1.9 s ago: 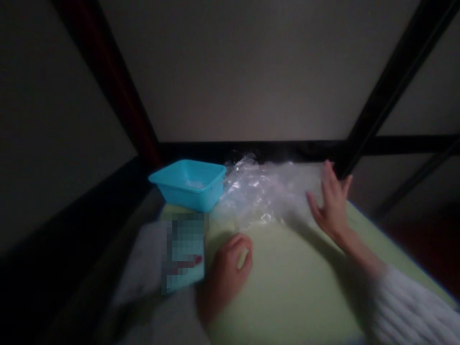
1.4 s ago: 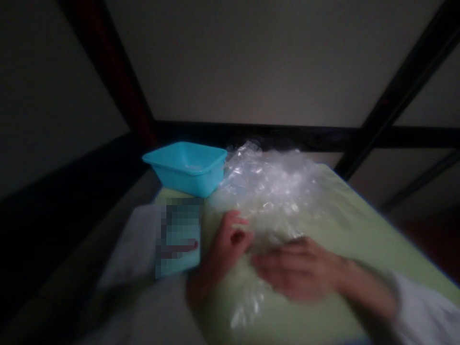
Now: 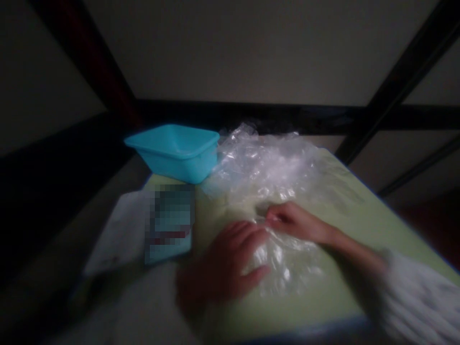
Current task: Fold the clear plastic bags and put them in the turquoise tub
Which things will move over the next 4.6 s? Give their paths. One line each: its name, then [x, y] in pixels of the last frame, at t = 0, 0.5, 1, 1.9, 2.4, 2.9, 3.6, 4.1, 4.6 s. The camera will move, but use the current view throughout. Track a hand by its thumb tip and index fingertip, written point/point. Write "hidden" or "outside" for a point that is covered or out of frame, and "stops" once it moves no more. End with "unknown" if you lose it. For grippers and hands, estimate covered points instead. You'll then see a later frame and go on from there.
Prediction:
clear plastic bag: [273, 259] [274, 247] [269, 255] [275, 263] [277, 264] [274, 261] [278, 258] [285, 270] [280, 272]
left hand: [262, 264]/[271, 241] [265, 309]/[278, 336] [269, 267]/[277, 271] [267, 287]/[263, 230] [265, 280]/[267, 234] [287, 301]/[286, 283] outside/[295, 264] outside/[311, 301] [277, 290]/[276, 291]
right hand: [263, 224]/[275, 231] [265, 211]/[275, 219] [269, 205]/[265, 207] [293, 292]/[261, 229] [311, 289]/[270, 234] [279, 278]/[250, 245] [324, 292]/[277, 226] [286, 256]/[264, 235] [271, 246]/[254, 231]

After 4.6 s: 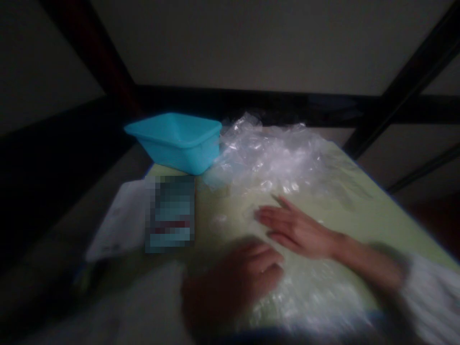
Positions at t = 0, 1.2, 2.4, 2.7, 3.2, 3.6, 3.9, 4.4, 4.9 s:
clear plastic bag: [280, 265] [276, 265] [277, 259] [278, 260] [279, 260] [283, 259] [276, 262] [275, 257] [273, 257]
left hand: [277, 283]/[276, 284] [257, 237]/[254, 207] [256, 229]/[243, 193] [242, 207]/[244, 199] [265, 243]/[263, 210] [267, 238]/[272, 210] [299, 326]/[297, 285] outside/[299, 263] outside/[304, 259]
right hand: [272, 239]/[255, 225] [270, 252]/[257, 213] [300, 257]/[282, 213] [303, 232]/[285, 208] [288, 266]/[272, 219] [310, 238]/[297, 200] [271, 271]/[253, 227] [290, 286]/[282, 231] [317, 276]/[307, 230]

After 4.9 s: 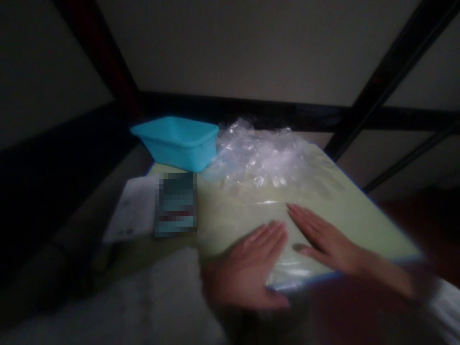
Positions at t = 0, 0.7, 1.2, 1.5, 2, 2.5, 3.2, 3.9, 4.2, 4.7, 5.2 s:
left hand: [291, 309]/[289, 237] [255, 228]/[253, 200] [247, 214]/[245, 193] [234, 195]/[239, 187] [229, 192]/[237, 187] [225, 186]/[232, 175] [236, 205]/[243, 198] [243, 214]/[251, 199] [254, 229]/[260, 204] [255, 241]/[259, 208] [253, 235]/[254, 198]
right hand: [300, 251]/[292, 214] [257, 235]/[253, 200] [292, 229]/[286, 199] [293, 226]/[286, 199] [287, 203]/[278, 185] [283, 189]/[279, 187] [288, 192]/[276, 190] [282, 207]/[268, 199] [278, 216]/[265, 195] [280, 239]/[265, 203] unknown

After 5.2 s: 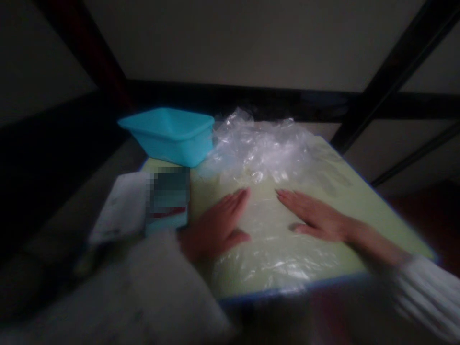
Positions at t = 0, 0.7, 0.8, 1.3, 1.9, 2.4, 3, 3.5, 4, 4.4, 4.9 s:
clear plastic bag: [268, 240] [267, 235] [268, 234] [263, 236] [264, 226] [263, 222] stops
left hand: [249, 235]/[251, 196] [242, 220]/[242, 188] [241, 218]/[242, 187] [248, 223]/[256, 207] [260, 252]/[268, 220] [253, 228]/[261, 206] [268, 273]/[282, 244] [268, 276]/[282, 245] [262, 294]/[279, 247] [261, 292]/[279, 249] [259, 291]/[279, 248]

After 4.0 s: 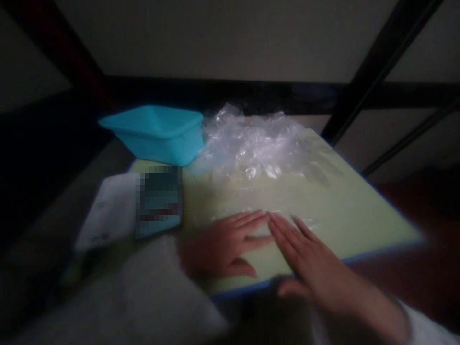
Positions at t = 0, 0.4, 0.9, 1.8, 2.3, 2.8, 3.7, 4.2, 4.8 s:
clear plastic bag: [257, 213] [256, 212] [257, 213] [259, 220] [265, 226] [268, 252] [272, 260] [271, 260] [282, 268]
left hand: [259, 286]/[274, 239] [258, 284]/[274, 241] [256, 283]/[274, 240] [253, 241]/[255, 229] [253, 238]/[257, 235] [280, 307]/[281, 276] [277, 299]/[293, 278] [279, 306]/[294, 285] [284, 317]/[303, 301]
right hand: [274, 299]/[267, 228] [302, 282]/[299, 225] [318, 267]/[315, 220] [323, 270]/[307, 228] [332, 280]/[311, 265] [315, 327]/[282, 308] [324, 277]/[307, 246] [312, 265]/[291, 252] [336, 305]/[309, 273]

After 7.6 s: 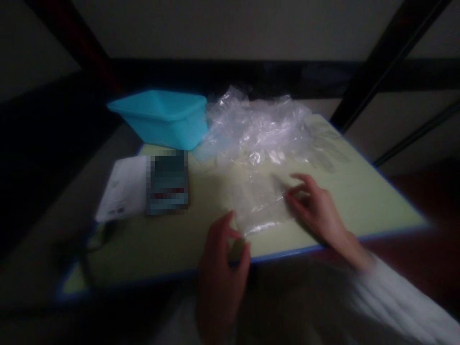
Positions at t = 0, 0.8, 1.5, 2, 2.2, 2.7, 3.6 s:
clear plastic bag: [260, 203] [258, 209] [260, 210] [257, 216] stops
left hand: [240, 240]/[233, 216] [233, 238]/[221, 201] [249, 257]/[256, 234] [253, 264]/[249, 227] [281, 273]/[265, 220] [279, 271]/[263, 222] [257, 278]/[243, 229]
right hand: [292, 199]/[289, 178] [299, 211]/[296, 195] [295, 221]/[295, 200] [300, 224]/[288, 206] [295, 222]/[285, 204] [295, 224]/[285, 202] [278, 278]/[271, 234]

